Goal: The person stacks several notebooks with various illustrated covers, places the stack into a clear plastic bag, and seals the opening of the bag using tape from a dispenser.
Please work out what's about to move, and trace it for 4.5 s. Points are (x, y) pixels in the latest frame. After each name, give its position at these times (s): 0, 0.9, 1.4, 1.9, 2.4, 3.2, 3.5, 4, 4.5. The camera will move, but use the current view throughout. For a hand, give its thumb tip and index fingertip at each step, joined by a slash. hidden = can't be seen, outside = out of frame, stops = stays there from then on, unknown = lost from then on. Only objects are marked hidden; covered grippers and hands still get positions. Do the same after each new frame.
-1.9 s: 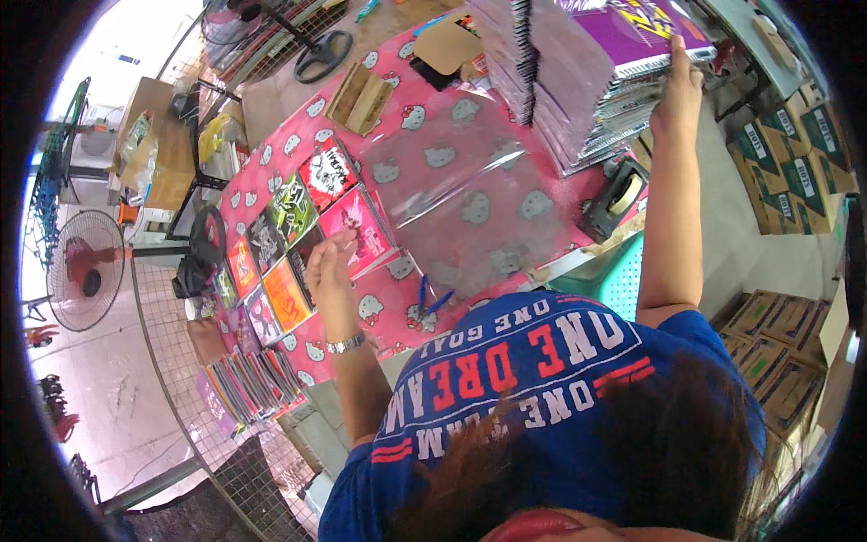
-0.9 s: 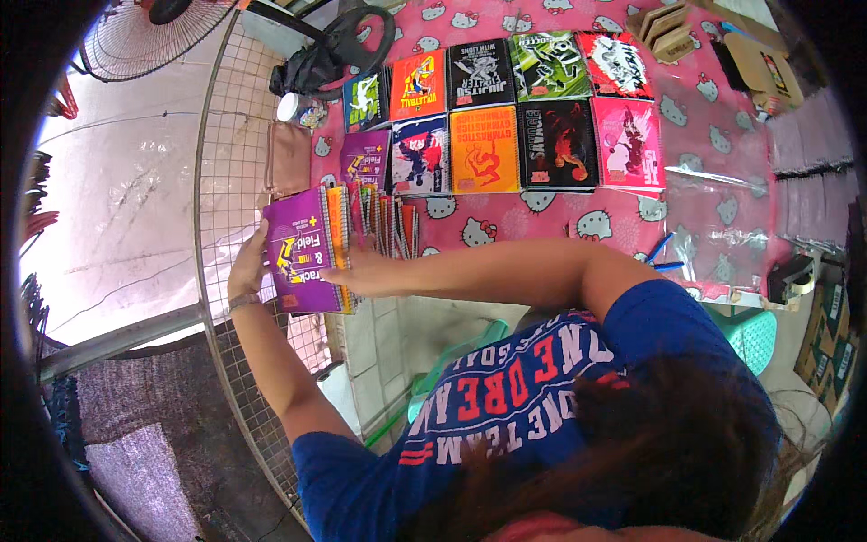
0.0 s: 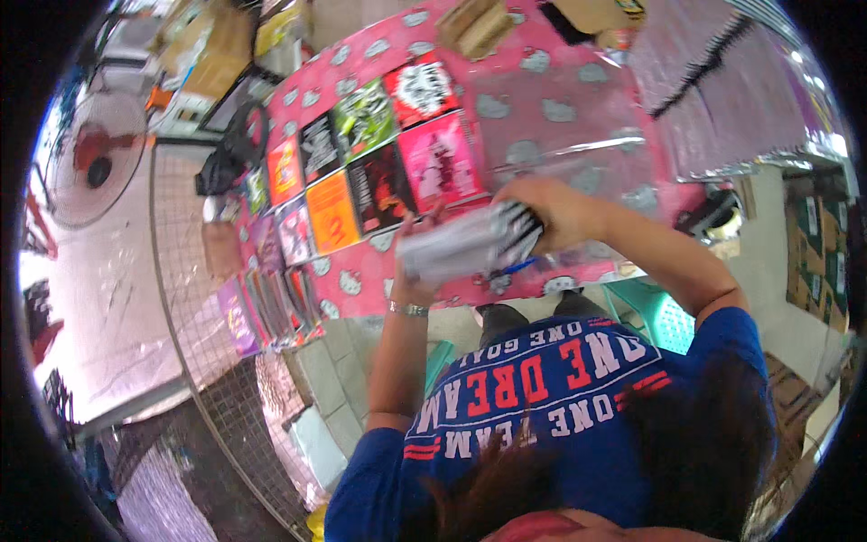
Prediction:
stack of spiral notebooks: (467, 243) (552, 200) (560, 171) (565, 151) (573, 149) stops
clear plastic wrapping sheet: (562, 142) (562, 142) (562, 142) (562, 142) (562, 142) (570, 173) (565, 175) (584, 174) (576, 184)
left hand: (390, 221)/(445, 205) (541, 212)/(528, 182) (523, 208)/(517, 179) (537, 126)/(528, 125) (525, 117)/(516, 108) (498, 198)/(481, 158) (479, 206)/(443, 128) (535, 195)/(519, 149) (490, 266)/(471, 255)
right hand: (532, 252)/(497, 204) (578, 226)/(591, 181) (583, 185)/(609, 156) (594, 145)/(600, 177) (551, 266)/(548, 255) (542, 253)/(544, 246) (543, 249)/(545, 246) (541, 218)/(538, 214) (532, 262)/(530, 255)

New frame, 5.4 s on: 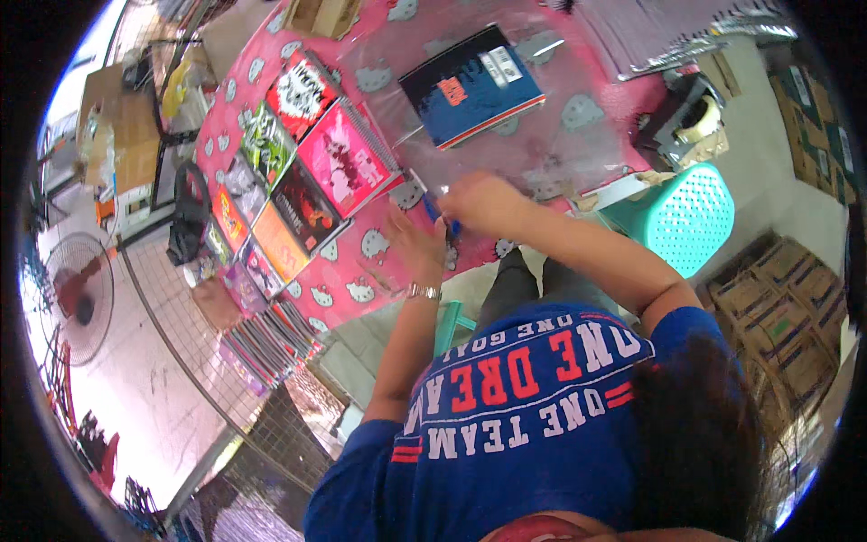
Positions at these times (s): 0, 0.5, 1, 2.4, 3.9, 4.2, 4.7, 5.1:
clear plastic wrapping sheet: (485, 119) (477, 114) (480, 110) (476, 109) (462, 94) stops
left hand: (432, 212)/(411, 202) (382, 150)/(380, 151) (514, 158)/(491, 118) (514, 157)/(495, 112) (472, 127)/(465, 103) (430, 92)/(430, 80) (432, 86)/(406, 83) (413, 89)/(402, 77)
right hand: (457, 215)/(457, 207) (553, 57)/(542, 45) (487, 20)/(496, 29) (431, 13)/(429, 7) (437, 38)/(423, 32) (479, 84)/(472, 74) (470, 91)/(455, 79) (467, 95)/(459, 87)

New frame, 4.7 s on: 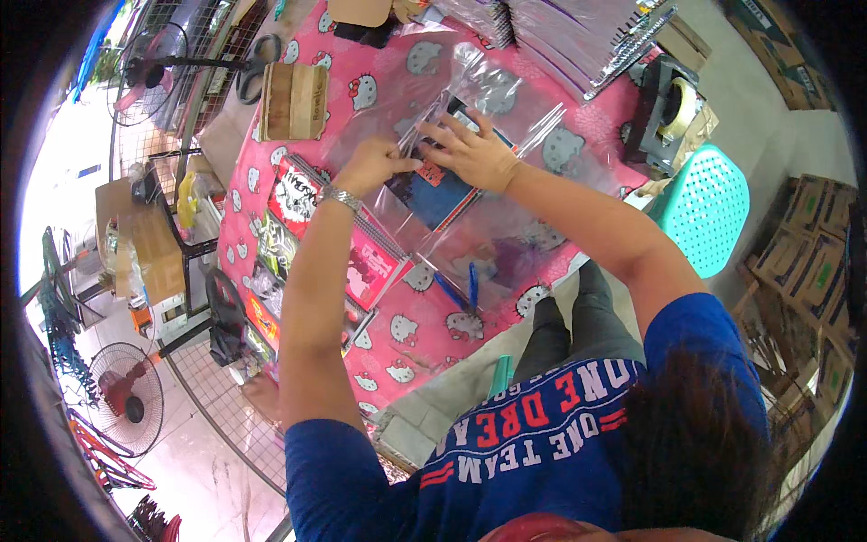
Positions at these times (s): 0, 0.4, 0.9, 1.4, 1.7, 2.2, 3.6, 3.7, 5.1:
strip of clear tape: hidden hidden hidden hidden hidden (655, 172) (666, 155) (667, 154) (583, 203)
left hand: (415, 165)/(390, 168) (398, 173)/(386, 163) (449, 166)/(424, 137) (433, 168)/(427, 159) (429, 167)/(421, 157) (480, 194)/(424, 152) (476, 198)/(435, 167) stops
right hand: (450, 162)/(432, 154) (449, 165)/(439, 159) (452, 90)/(440, 79) (449, 232)/(436, 184) (486, 201)/(493, 167) (648, 189)/(646, 189) (668, 159)/(663, 164) (669, 157)/(663, 162) (590, 201)/(592, 204)

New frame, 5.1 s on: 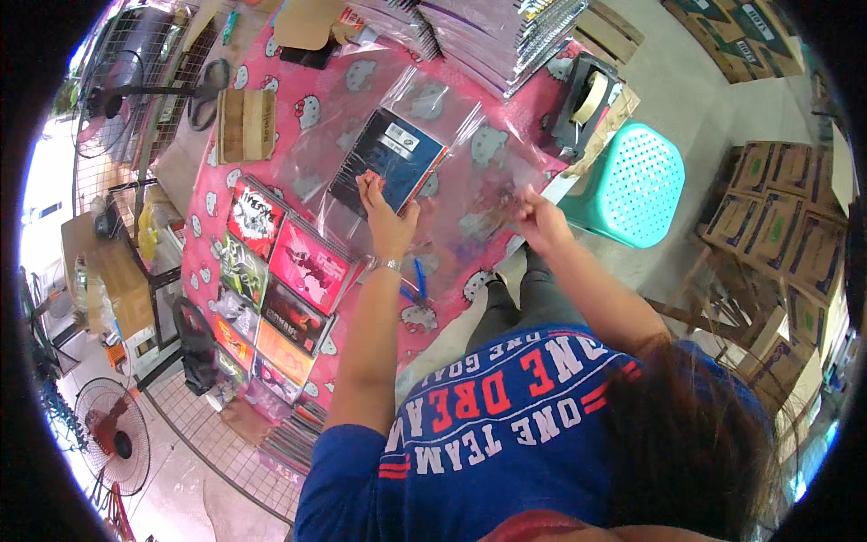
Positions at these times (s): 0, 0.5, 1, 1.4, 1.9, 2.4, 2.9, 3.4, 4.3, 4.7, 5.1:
stack of spiral notebooks: (387, 163) (387, 163) (387, 163) (385, 118) (387, 192) (402, 179) (405, 177) (413, 175) (414, 170) (414, 171) (405, 174)
clear plastic wrapping sheet: (393, 159) (386, 164) (397, 156) (385, 116) (387, 184) (403, 170) (405, 162) (413, 160) (415, 154) (408, 153) (406, 158)
strip of clear tape: (516, 191) (388, 163) hidden hidden hidden hidden hidden hidden hidden hidden hidden
left hand: (412, 200)/(377, 175) (417, 195)/(351, 180) (354, 181)/(330, 180) (273, 126)/(327, 107) (317, 251)/(325, 196) (428, 198)/(382, 167) (433, 212)/(397, 175) (435, 207)/(399, 170) (432, 198)/(404, 165) (435, 199)/(402, 163) (408, 206)/(387, 173)
right hand: (522, 189)/(524, 191) (399, 174)/(406, 156) (418, 208)/(387, 177) (425, 178)/(444, 101) (444, 206)/(447, 147) (387, 144)/(384, 138) (410, 155)/(399, 144) (413, 162)/(411, 147) (432, 140)/(419, 124) (426, 149)/(385, 120) (429, 122)/(380, 108)

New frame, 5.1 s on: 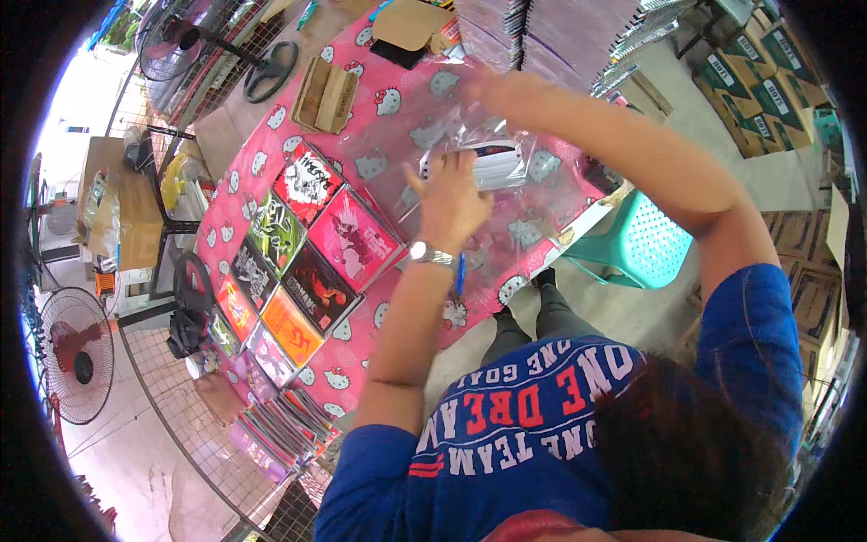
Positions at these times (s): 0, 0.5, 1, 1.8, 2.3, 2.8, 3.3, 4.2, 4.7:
stack of spiral notebooks: (481, 165) (469, 170) (476, 195) (473, 192) (482, 190) (480, 191) stops
clear plastic wrapping sheet: (481, 154) (470, 164) (476, 185) (474, 180) (483, 177) (480, 179) (463, 178) (483, 184) (482, 179)
strip of clear tape: hidden hidden hidden hidden (618, 169) (588, 202) (466, 180) hidden hidden
left hand: (480, 191)/(471, 157) (436, 207)/(404, 160) (456, 229)/(414, 193) (488, 241)/(481, 193) (480, 240)/(482, 196) (477, 233)/(476, 200) (479, 233)/(479, 199) (460, 187)/(463, 165) (455, 204)/(451, 184)
right hand: (513, 126)/(475, 104) (527, 176)/(518, 132) (534, 217)/(532, 163) (511, 259)/(489, 225) (618, 171)/(619, 177) (591, 190)/(591, 191) (479, 187)/(479, 176) (496, 201)/(473, 155) (516, 170)/(511, 132)

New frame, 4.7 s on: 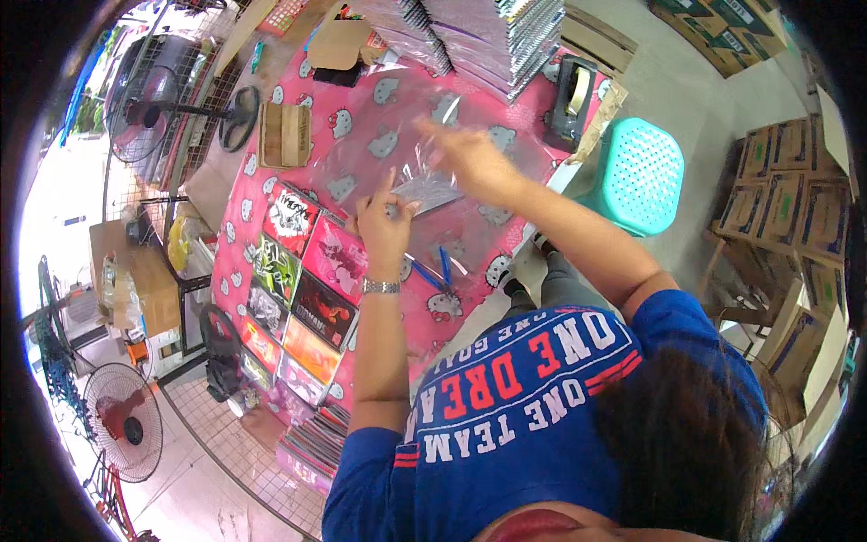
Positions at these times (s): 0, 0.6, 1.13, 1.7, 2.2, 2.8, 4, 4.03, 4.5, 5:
clear plastic wrapping sheet: (427, 179) (431, 178) (432, 179) (427, 188) (422, 207) (426, 199) (416, 201) (422, 199) (419, 197) (434, 195)
strip of clear tape: hidden (574, 126) (529, 154) (407, 164) hidden hidden hidden hidden hidden hidden
left hand: (411, 208)/(402, 192) (405, 190)/(403, 187) (409, 187)/(404, 179) (372, 209)/(365, 202) (416, 244)/(400, 221) (352, 247)/(349, 233) (374, 151)/(366, 146) (365, 143)/(362, 139) (420, 236)/(414, 218) (465, 261)/(438, 205)
right hand: (454, 160)/(437, 126) (572, 126)/(569, 129) (533, 152)/(535, 155) (414, 183)/(404, 167) (488, 203)/(459, 161) (477, 181)/(470, 172) (458, 248)/(443, 220) (457, 248)/(443, 220) (452, 241)/(429, 211) (570, 124)/(571, 129)

